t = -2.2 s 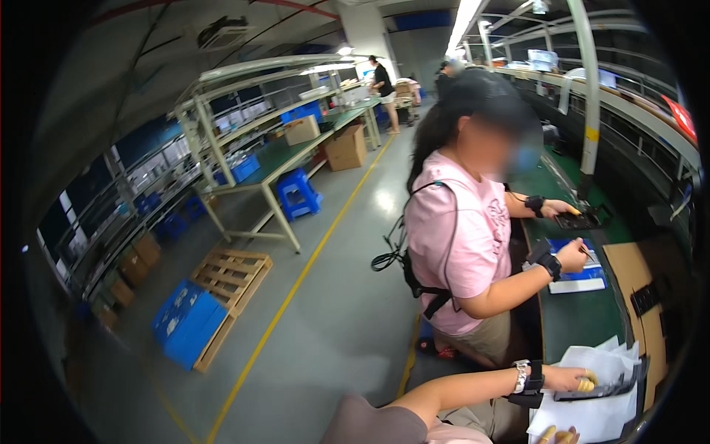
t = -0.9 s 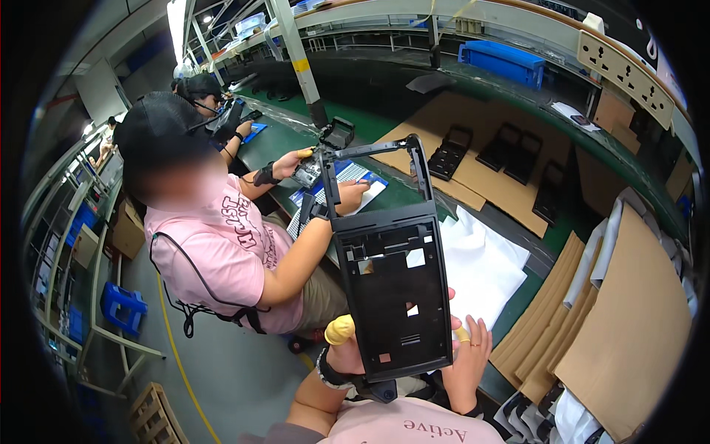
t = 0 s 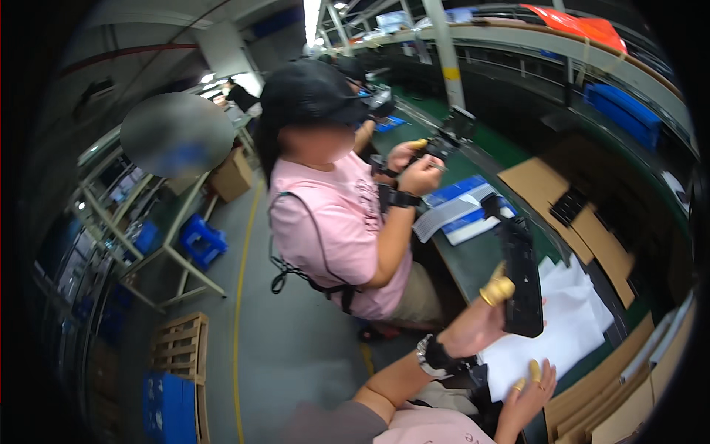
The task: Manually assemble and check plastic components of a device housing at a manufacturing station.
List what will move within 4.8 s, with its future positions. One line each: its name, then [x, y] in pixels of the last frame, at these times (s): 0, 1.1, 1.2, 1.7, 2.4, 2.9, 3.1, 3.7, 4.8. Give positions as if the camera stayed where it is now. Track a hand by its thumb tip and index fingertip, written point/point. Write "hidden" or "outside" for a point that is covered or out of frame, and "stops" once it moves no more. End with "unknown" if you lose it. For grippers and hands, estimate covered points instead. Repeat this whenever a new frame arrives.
black plastic housing frame: [518, 272] [548, 267] [537, 254] [584, 203] [566, 192] stops
left hand: [505, 283]/[527, 264] [526, 313]/[523, 259] [518, 296]/[513, 240] [581, 228]/[578, 207] [565, 219]/[559, 194] [631, 248]/[627, 230] [652, 312]/[665, 286] unknown
right hand: [522, 385]/[536, 367] [514, 387]/[532, 366] [515, 383]/[528, 366] [503, 380]/[514, 367] [507, 374]/[518, 362] [508, 385]/[530, 362] [521, 379]/[534, 362] [502, 362]/[517, 351] [503, 321]/[513, 316]

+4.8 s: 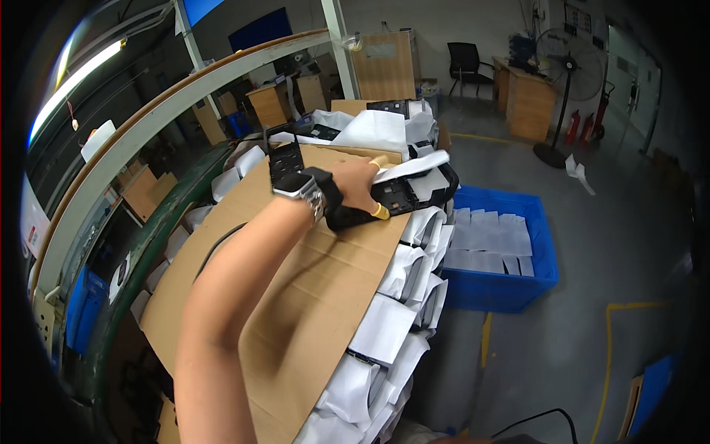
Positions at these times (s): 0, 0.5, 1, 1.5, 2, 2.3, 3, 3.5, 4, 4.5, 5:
black plastic housing frame: [399, 195] [343, 267] outside outside outside outside hidden outside [169, 428] [165, 426] [164, 438]
white foam wrapping sheet: [413, 168] [344, 219] outside outside outside outside outside outside outside outside hidden
left hand: [377, 213]/[373, 175] [335, 310]/[310, 249] outside outside outside unknown

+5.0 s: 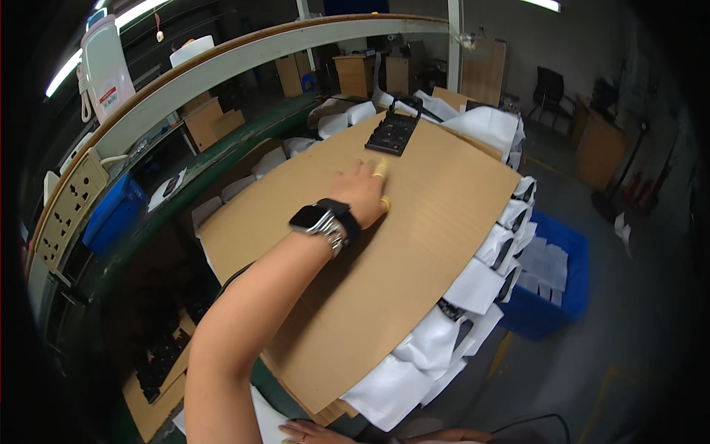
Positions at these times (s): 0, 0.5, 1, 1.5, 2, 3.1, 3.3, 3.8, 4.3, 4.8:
black plastic housing frame: [394, 129] [403, 178] [223, 399] outside [163, 443] [136, 383] [136, 384] [141, 386] stops
stack of white foam sheets: [261, 420] [261, 420] [261, 420] [261, 420] [261, 420] [261, 420] [261, 420] [257, 433] outside outside
left hand: [383, 201]/[379, 166] [393, 233]/[374, 215] [193, 443]/[215, 406] outside/[208, 442] outside/[207, 438] [163, 404]/[148, 392] [153, 398]/[142, 392] outside outside outside
right hand: outside/[289, 442] outside/[300, 442] outside/[296, 443] outside/[305, 436] unknown

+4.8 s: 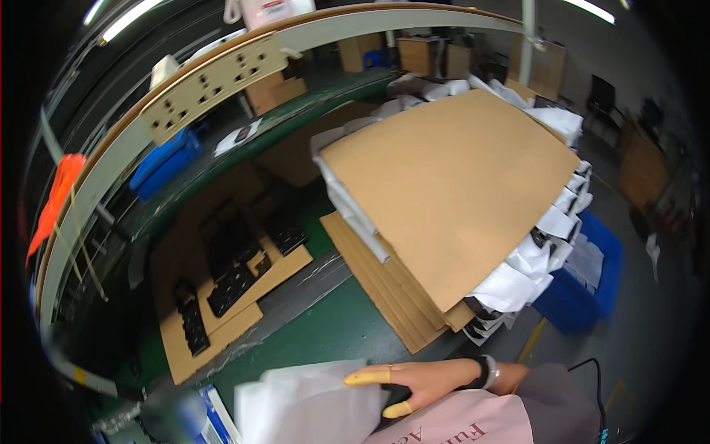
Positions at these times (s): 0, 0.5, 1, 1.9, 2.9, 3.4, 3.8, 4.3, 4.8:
stack of white foam sheets: [311, 405] [337, 373] [307, 383] [307, 370] [302, 373] [307, 384] [304, 396] [268, 403] [339, 350]
large brown cardboard sheet: [455, 183] [455, 183] [458, 175] [291, 131] [297, 151] [289, 167] stops
left hand: [283, 424]/[275, 402] [249, 371]/[258, 356] [212, 364]/[216, 357] outside/[184, 438] [165, 423]/[168, 414] [150, 410]/[158, 403] [138, 406]/[146, 399] [295, 422]/[275, 407] [304, 372]/[287, 345]
right hand: [389, 416]/[348, 380] [556, 221]/[546, 221] [555, 197]/[540, 199] [383, 62]/[374, 62] [332, 117]/[337, 109] [307, 116]/[308, 114] [217, 187]/[229, 185] outside [376, 386]/[349, 380]

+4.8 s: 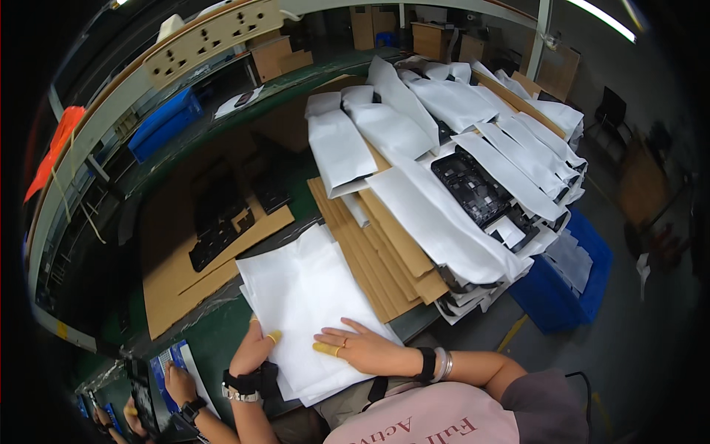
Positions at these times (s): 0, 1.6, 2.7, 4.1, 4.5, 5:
black plastic housing frame: hidden [280, 273] [329, 287] [259, 307] [256, 304] [247, 281]
white foam wrapping sheet: [438, 220] [319, 288] [307, 312] stops
left hand: [276, 328]/[263, 300] [295, 321]/[262, 293] [368, 336]/[326, 312] [246, 341]/[297, 316] [251, 349]/[301, 322] [215, 312]/[262, 265]
right hand: [346, 352]/[320, 342] [350, 328]/[341, 298] [362, 315]/[354, 293] [347, 337]/[343, 313] [350, 336]/[347, 324] [350, 333]/[343, 319]

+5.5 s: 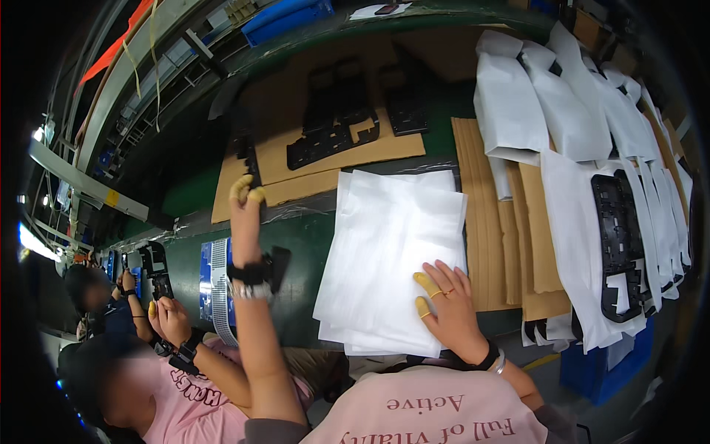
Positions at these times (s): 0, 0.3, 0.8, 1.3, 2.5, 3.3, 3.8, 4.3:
black plastic housing frame: [246, 161] [243, 164] [252, 181] [252, 181] hidden hidden hidden hidden
black plastic housing frame: hidden hidden hidden [505, 128] [393, 242] [407, 267] [356, 249] [344, 256]
white foam wrapping sheet: [509, 102] [509, 102] [509, 102] [491, 130] [407, 261] [414, 251] stops
left hand: [260, 193]/[254, 181] [280, 169]/[261, 156] [496, 154]/[508, 121] [459, 195]/[467, 175] [387, 307]/[371, 263] [400, 327]/[387, 284] [292, 316]/[369, 273] [279, 317]/[375, 285]
right hand: [422, 302]/[423, 282] [418, 306]/[420, 287] [414, 308]/[413, 288] [418, 306]/[415, 287] [438, 298]/[438, 271] [428, 300]/[435, 269] [428, 305]/[429, 287] [430, 305]/[429, 288]

